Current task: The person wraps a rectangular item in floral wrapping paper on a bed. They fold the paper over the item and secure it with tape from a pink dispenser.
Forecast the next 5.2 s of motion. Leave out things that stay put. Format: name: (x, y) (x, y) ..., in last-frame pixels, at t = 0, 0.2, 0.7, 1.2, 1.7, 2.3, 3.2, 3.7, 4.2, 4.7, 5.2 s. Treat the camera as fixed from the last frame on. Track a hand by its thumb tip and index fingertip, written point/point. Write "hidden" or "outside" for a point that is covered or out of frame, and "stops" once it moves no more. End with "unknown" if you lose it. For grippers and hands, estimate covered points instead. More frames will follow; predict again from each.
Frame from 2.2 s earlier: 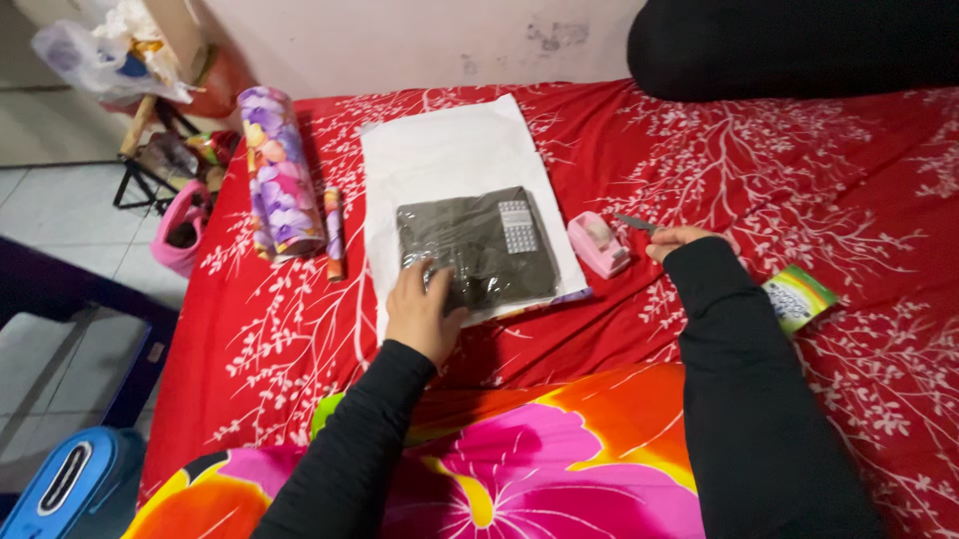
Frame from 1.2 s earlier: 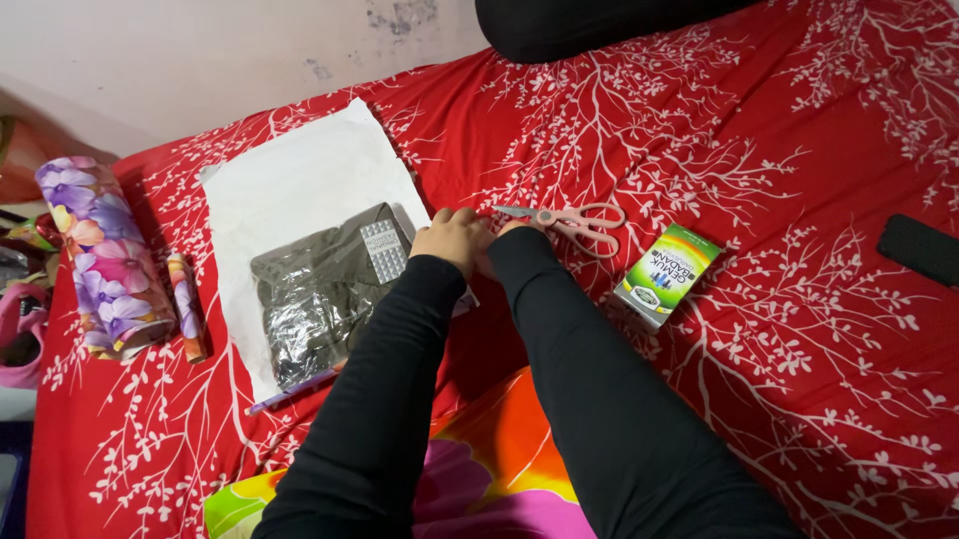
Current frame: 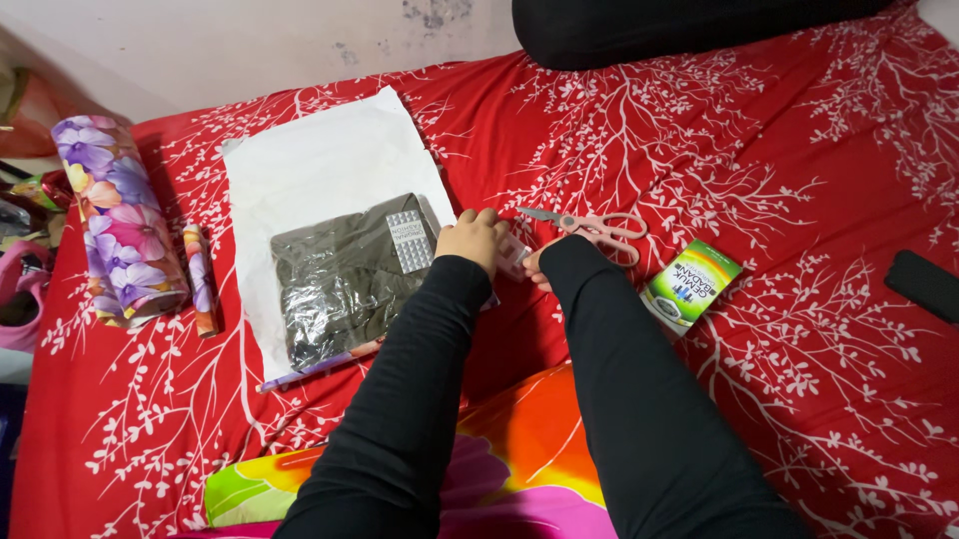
left hand: (494, 246)/(502, 228) (496, 248)/(502, 229) (493, 246)/(503, 226) (470, 295)/(475, 241) (334, 358)/(331, 344) (332, 343)/(319, 337) (335, 349)/(316, 304) (373, 366)/(372, 338) (367, 374)/(363, 331) stops
right hand: (525, 259)/(527, 264) (522, 260)/(525, 261) (517, 253)/(527, 242) (522, 249)/(539, 208) (442, 324)/(419, 259) (439, 293)/(414, 250) (434, 303)/(419, 234) (432, 306)/(418, 233) (414, 296)/(415, 291) (410, 310)/(408, 300) (400, 309)/(405, 303)

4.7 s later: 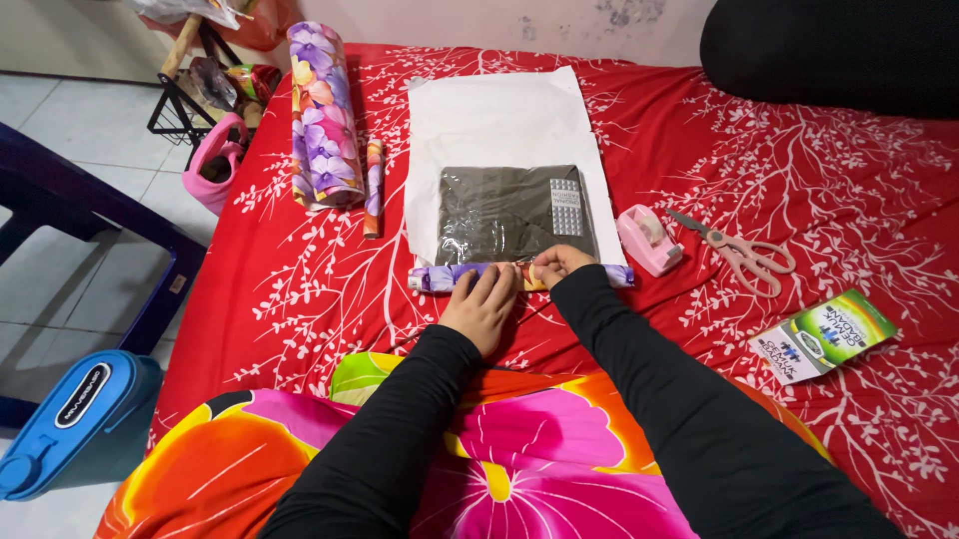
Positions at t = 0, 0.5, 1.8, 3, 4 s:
left hand: (504, 312)/(514, 272) (504, 313)/(511, 276) (504, 310)/(516, 267) (507, 308)/(521, 268) (559, 316)/(573, 269)
right hand: (539, 270)/(539, 262) (538, 265)/(543, 261) (530, 261)/(533, 258) (588, 246)/(584, 222) (607, 235)/(604, 230)

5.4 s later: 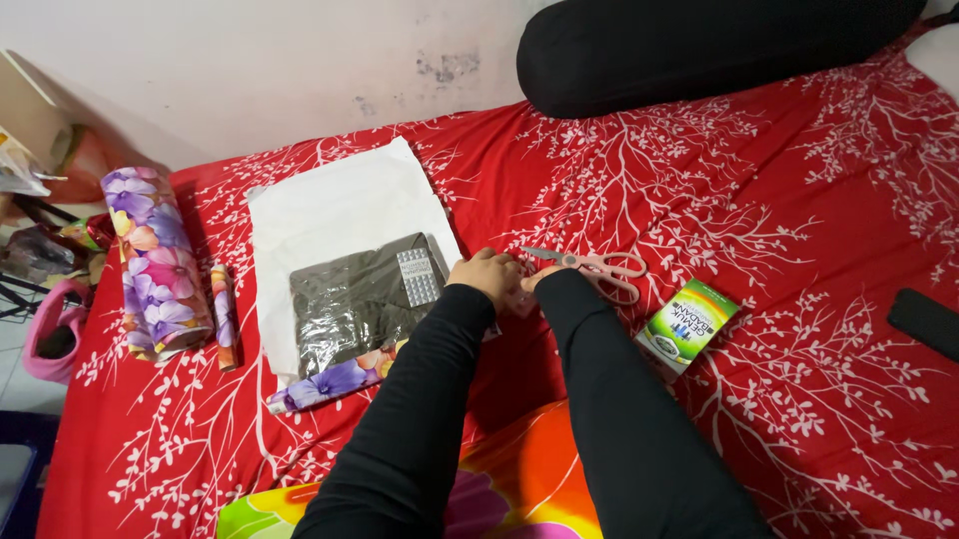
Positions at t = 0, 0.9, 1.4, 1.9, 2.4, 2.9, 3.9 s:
left hand: (518, 305)/(513, 279) (509, 312)/(510, 274) (515, 305)/(510, 273) (498, 290)/(510, 251) (387, 373)/(386, 355) (414, 410)/(412, 364) (416, 406)/(413, 366)
right hand: (523, 284)/(531, 290) (532, 302)/(531, 298) (532, 301)/(535, 296) (541, 283)/(547, 278) (506, 279)/(507, 277) (468, 326)/(456, 323) (446, 341)/(435, 329)

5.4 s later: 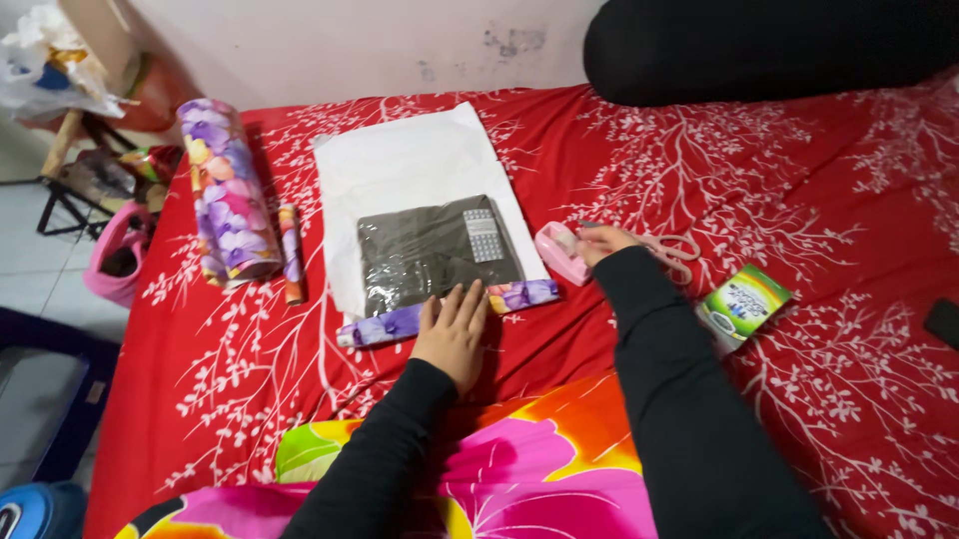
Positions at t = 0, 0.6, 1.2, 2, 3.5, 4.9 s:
left hand: (481, 348)/(484, 289) (566, 260)/(574, 223) (587, 271)/(581, 242) (575, 253)/(574, 240) (456, 351)/(460, 305) (397, 336)/(390, 331)
right hand: (576, 247)/(579, 234) (577, 249)/(586, 252) (572, 250)/(579, 255) (580, 262)/(583, 269) (566, 257)/(572, 252) (467, 302)/(466, 285)

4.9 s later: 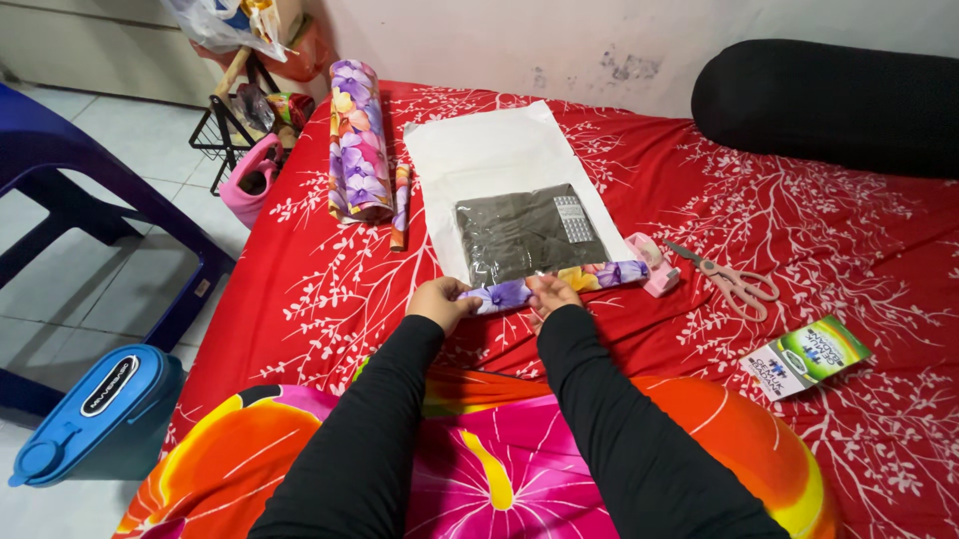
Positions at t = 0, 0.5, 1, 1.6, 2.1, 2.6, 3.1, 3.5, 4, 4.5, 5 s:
left hand: (479, 302)/(472, 297) (485, 300)/(481, 286) (491, 295)/(485, 284) (486, 290)/(476, 281) (484, 290)/(476, 280) (483, 294)/(485, 285) (487, 306)/(494, 291) (487, 312)/(492, 294) (489, 312)/(495, 277) (467, 304)/(479, 269) (467, 298)/(452, 256)
right hand: (541, 292)/(543, 277) (523, 297)/(521, 283) (517, 293)/(510, 280) (515, 298)/(507, 283) (509, 303)/(499, 282) (506, 305)/(497, 282) (502, 312)/(497, 282) (510, 312)/(514, 275) (528, 288)/(540, 264) (592, 259)/(605, 249) (631, 248)/(638, 241)

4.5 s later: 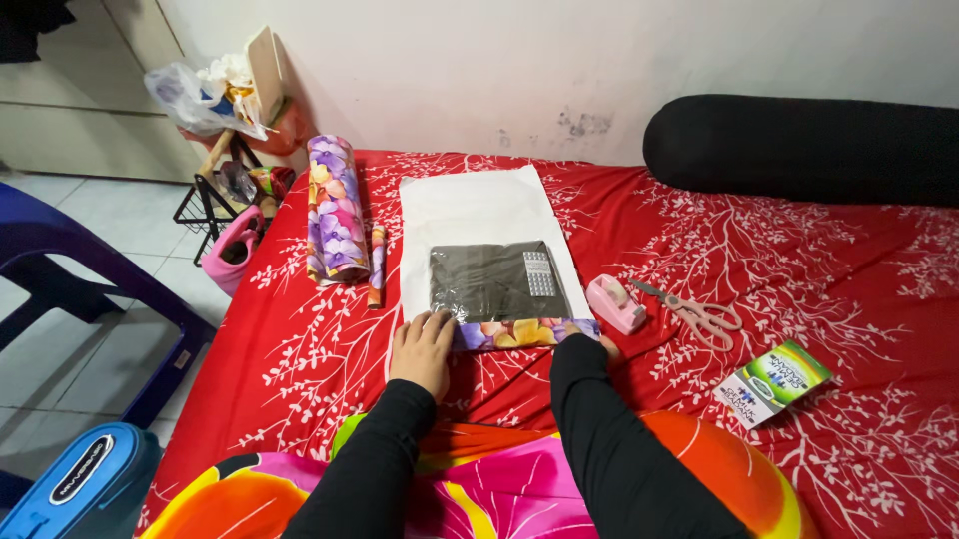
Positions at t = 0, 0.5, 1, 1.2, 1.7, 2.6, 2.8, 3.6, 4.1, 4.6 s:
left hand: (440, 353)/(449, 317) (441, 347)/(423, 306) (444, 349)/(432, 319) (446, 352)/(429, 320) (417, 327)/(407, 315) (605, 333)/(611, 299) (620, 323)/(625, 289) (624, 298)/(633, 268) (729, 417)/(735, 405) (676, 420)/(698, 398)
right hand: (563, 299)/(575, 288) (598, 286)/(605, 279) (637, 286)/(648, 282) (569, 324)/(571, 302) (562, 332)/(568, 303) (627, 308)/(630, 298) (643, 305)/(648, 299) (627, 301)/(632, 295) (632, 275)/(642, 259) (678, 226)/(670, 226)

